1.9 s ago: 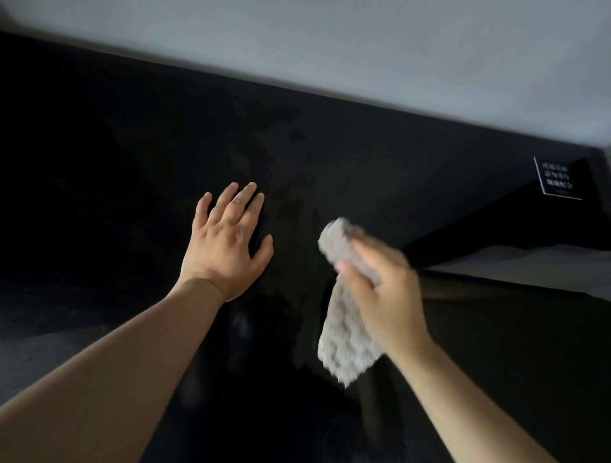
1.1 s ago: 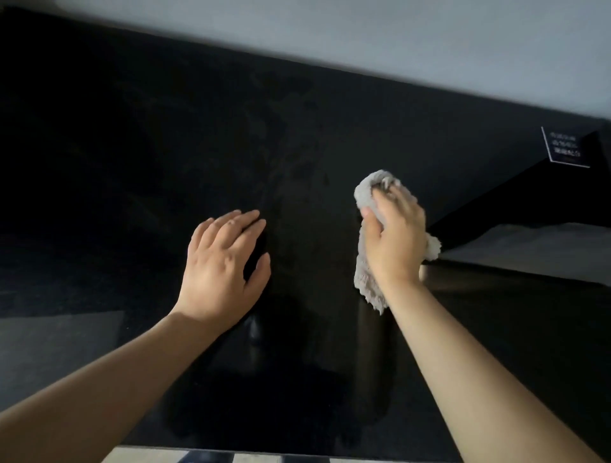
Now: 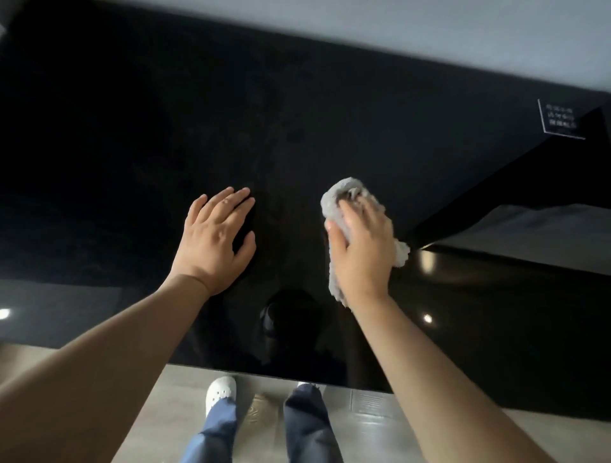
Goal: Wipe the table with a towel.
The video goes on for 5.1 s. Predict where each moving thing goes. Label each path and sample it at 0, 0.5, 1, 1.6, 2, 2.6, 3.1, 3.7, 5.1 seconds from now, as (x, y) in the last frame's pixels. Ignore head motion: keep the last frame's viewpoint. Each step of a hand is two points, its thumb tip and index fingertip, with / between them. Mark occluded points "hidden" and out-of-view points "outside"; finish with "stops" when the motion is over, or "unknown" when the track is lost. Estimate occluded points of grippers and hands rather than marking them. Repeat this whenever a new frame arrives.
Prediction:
light gray towel: (353, 237) (366, 280) (350, 315) (339, 268) (253, 409) (320, 163) (332, 69) (292, 84) (322, 93)
left hand: (251, 231)/(248, 200) (236, 253)/(240, 229) (199, 313)/(198, 272) (198, 312)/(198, 273) (191, 314)/(199, 274) (200, 178)/(193, 151) (212, 134)/(201, 110) stops
right hand: (333, 220)/(340, 204) (352, 260)/(357, 242) (342, 292)/(348, 270) (329, 252)/(336, 230) (260, 360)/(270, 334) (328, 126)/(335, 114) (336, 31)/(342, 23) (288, 58)/(289, 43) (295, 84)/(310, 76)

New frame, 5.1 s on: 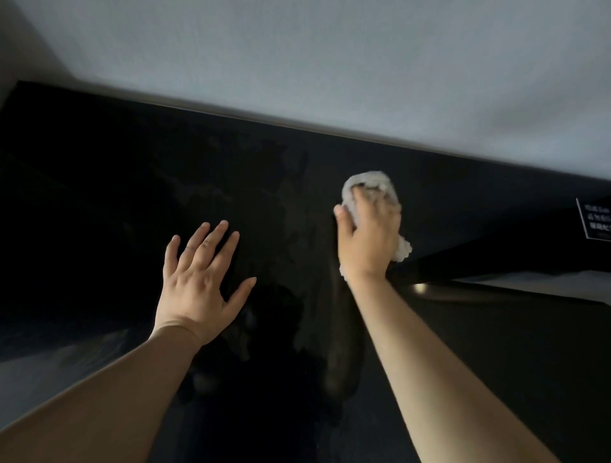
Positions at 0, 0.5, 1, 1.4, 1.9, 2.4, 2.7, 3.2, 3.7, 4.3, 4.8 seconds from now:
light gray towel: (370, 215) (382, 260) (402, 285) (338, 409) (323, 462) outside (372, 449) outside outside outside (386, 449)
left hand: (251, 276)/(232, 234) (252, 277)/(232, 234) (251, 276)/(231, 233) (249, 282)/(233, 238) (209, 413)/(205, 359) (205, 418)/(203, 360) stops
right hand: (341, 205)/(354, 191) (369, 244)/(371, 228) (399, 260)/(401, 244) (335, 380)/(329, 361) (313, 440)/(305, 414) outside (376, 414)/(376, 410) outside outside outside (328, 440)/(366, 402)

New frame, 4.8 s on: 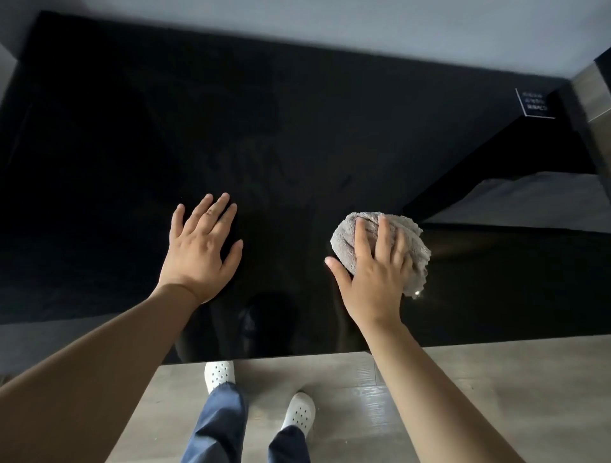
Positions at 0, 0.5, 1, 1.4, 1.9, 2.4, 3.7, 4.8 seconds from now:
light gray towel: (380, 251) (345, 174) (311, 211) (303, 113) (306, 50) (278, 59) (285, 62) (291, 121)
left hand: (240, 240)/(230, 206) (239, 241)/(229, 207) (236, 239)/(229, 209) (205, 151)/(201, 135) (201, 127)/(193, 108) stops
right hand: (335, 253)/(362, 226) (343, 178)/(349, 170) (309, 191)/(314, 193) (300, 83)/(314, 97) (305, 26)/(317, 31) (270, 54)/(286, 53) (285, 36)/(290, 39) (276, 104)/(292, 96)

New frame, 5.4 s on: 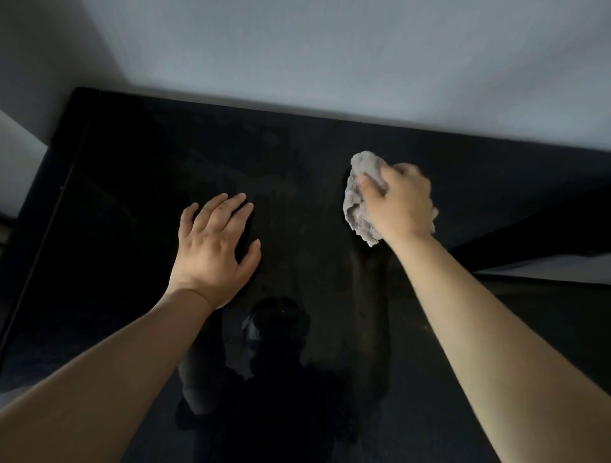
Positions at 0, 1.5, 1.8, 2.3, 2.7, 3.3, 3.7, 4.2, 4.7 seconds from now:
light gray towel: (368, 197) (323, 415) (380, 330) (381, 390) outside outside outside outside outside
left hand: (256, 238)/(244, 206) (237, 371)/(227, 324) (237, 372)/(226, 323) (237, 374)/(227, 324) outside/(205, 442) outside/(202, 451) outside/(200, 453) outside/(202, 452) outside/(197, 433)
right hand: (361, 174)/(378, 166) (322, 404)/(326, 378) (365, 329)/(379, 307) (369, 387)/(383, 364) outside outside outside outside (344, 443)/(347, 418)

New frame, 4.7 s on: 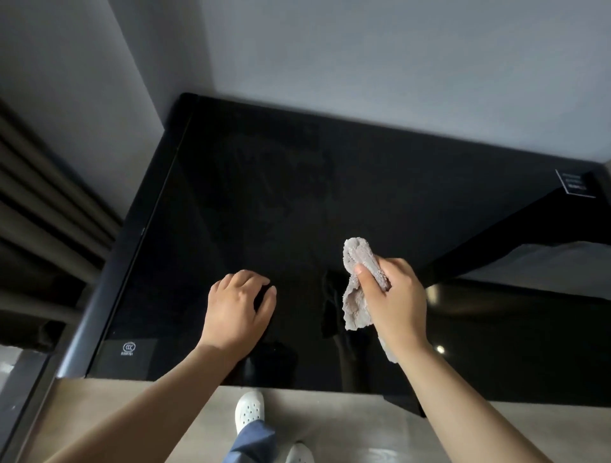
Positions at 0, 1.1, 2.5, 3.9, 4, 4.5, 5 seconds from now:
light gray towel: (362, 284) (329, 128) (304, 169) (332, 184) (327, 187) (339, 210) (332, 238)
left hand: (272, 287)/(267, 285) (258, 206)/(249, 186) (257, 204)/(247, 187) (259, 202)/(248, 183) (259, 202)/(248, 183) (258, 203)/(248, 182) (235, 256)/(234, 236)
right hand: (361, 267)/(362, 263) (326, 117)/(331, 114) (300, 162)/(300, 157) (326, 174)/(336, 168) (312, 191)/(327, 180) (335, 210)/(342, 202) (328, 235)/(334, 224)

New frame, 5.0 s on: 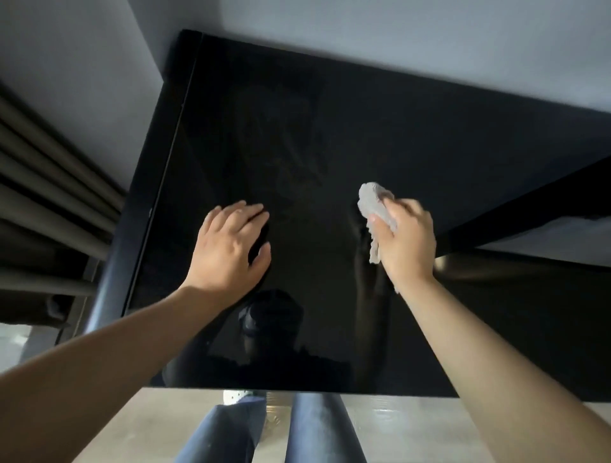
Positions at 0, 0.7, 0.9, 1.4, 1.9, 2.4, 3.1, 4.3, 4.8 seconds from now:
light gray towel: (377, 218) (355, 276) (326, 330) (333, 342) (323, 373) (358, 221) (341, 76) (340, 90) (332, 96)
left hand: (267, 241)/(262, 215) (255, 282)/(249, 246) (254, 282)/(248, 245) (255, 283)/(248, 245) (255, 282)/(248, 246) (238, 227)/(228, 198) (240, 158)/(224, 133) stops
right hand: (373, 214)/(379, 201) (346, 291)/(356, 264) (324, 334)/(332, 309) (330, 351)/(337, 326) (317, 380)/(326, 355) (354, 208)/(359, 195) (338, 55)/(340, 54) (337, 70)/(341, 70) (329, 80)/(331, 78)

